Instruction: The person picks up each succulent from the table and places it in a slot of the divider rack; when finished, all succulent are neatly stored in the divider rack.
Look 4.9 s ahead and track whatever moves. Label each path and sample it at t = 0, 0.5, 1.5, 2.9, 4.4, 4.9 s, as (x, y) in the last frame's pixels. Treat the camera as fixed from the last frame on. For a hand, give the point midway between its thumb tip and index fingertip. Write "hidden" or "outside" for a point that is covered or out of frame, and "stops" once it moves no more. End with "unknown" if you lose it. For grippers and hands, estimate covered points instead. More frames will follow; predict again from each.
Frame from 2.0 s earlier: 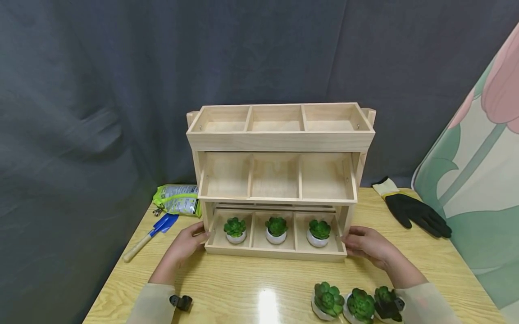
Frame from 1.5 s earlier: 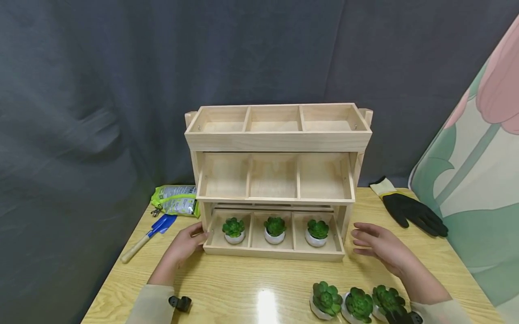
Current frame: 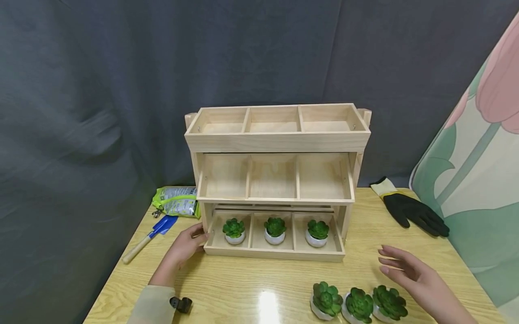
succulent in white pot: (388, 304) (388, 304) (388, 304) (389, 302) (375, 276) (351, 251)
right hand: (387, 254) (399, 276) (393, 297) (395, 300) (381, 273) (357, 250)

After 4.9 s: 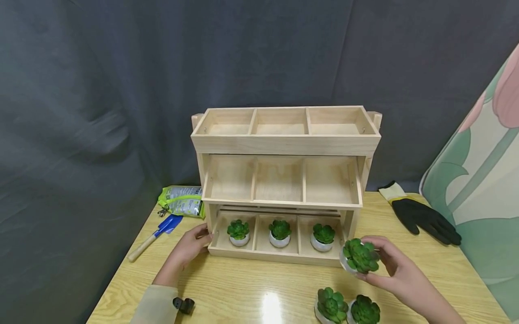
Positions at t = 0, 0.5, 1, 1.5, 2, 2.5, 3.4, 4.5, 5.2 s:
succulent in white pot: (358, 257) (334, 238) (310, 220) (280, 198) (251, 181) (232, 173) (220, 181) (220, 185) (220, 186)
right hand: (364, 256) (341, 238) (318, 222) (288, 201) (260, 184) (242, 176) (228, 183) (233, 184) (240, 185)

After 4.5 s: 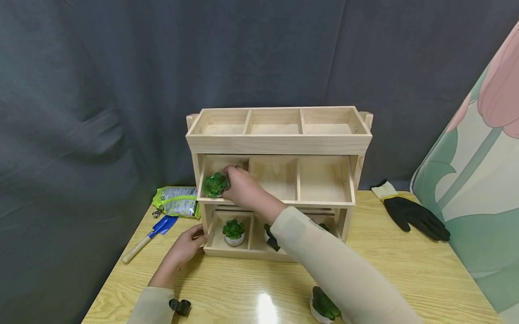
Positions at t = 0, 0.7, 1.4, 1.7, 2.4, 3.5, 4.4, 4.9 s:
right hand: (228, 184) (236, 184) (260, 200) (287, 217) (342, 240) (365, 295) (359, 303) (358, 303)

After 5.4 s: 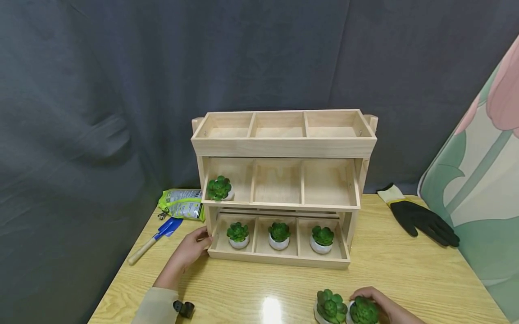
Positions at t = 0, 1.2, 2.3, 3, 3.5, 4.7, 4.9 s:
succulent in white pot: (362, 311) (363, 295) (339, 245) (311, 212) (295, 189) (273, 170) (270, 172)
right hand: (363, 311) (368, 294) (343, 246) (315, 217) (301, 196) (278, 174) (275, 175)

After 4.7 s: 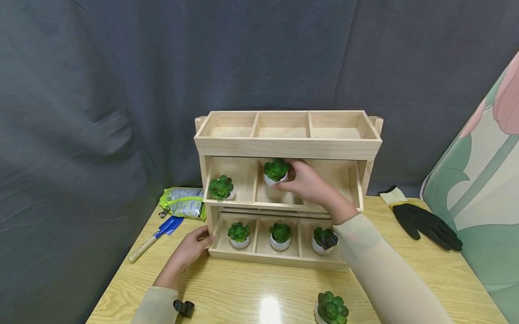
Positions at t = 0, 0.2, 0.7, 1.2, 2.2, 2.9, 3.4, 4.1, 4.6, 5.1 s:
succulent in white pot: (277, 171) (273, 172) (272, 178) (275, 183) (274, 190) stops
right hand: (280, 175) (277, 176) (278, 181) (281, 184) (299, 187) (321, 213) (336, 234) (343, 281) (346, 298) (341, 304)

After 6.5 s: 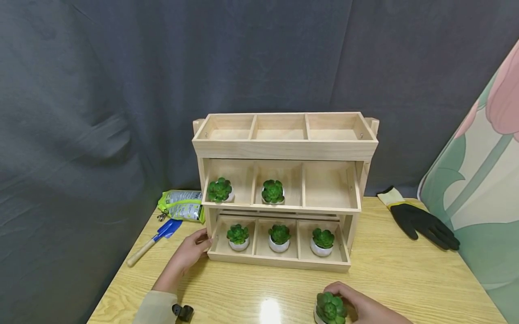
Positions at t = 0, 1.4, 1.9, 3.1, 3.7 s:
succulent in white pot: (330, 309) (349, 276) (354, 248) (328, 187) (320, 181)
right hand: (334, 311) (352, 277) (357, 249) (336, 190) (325, 182)

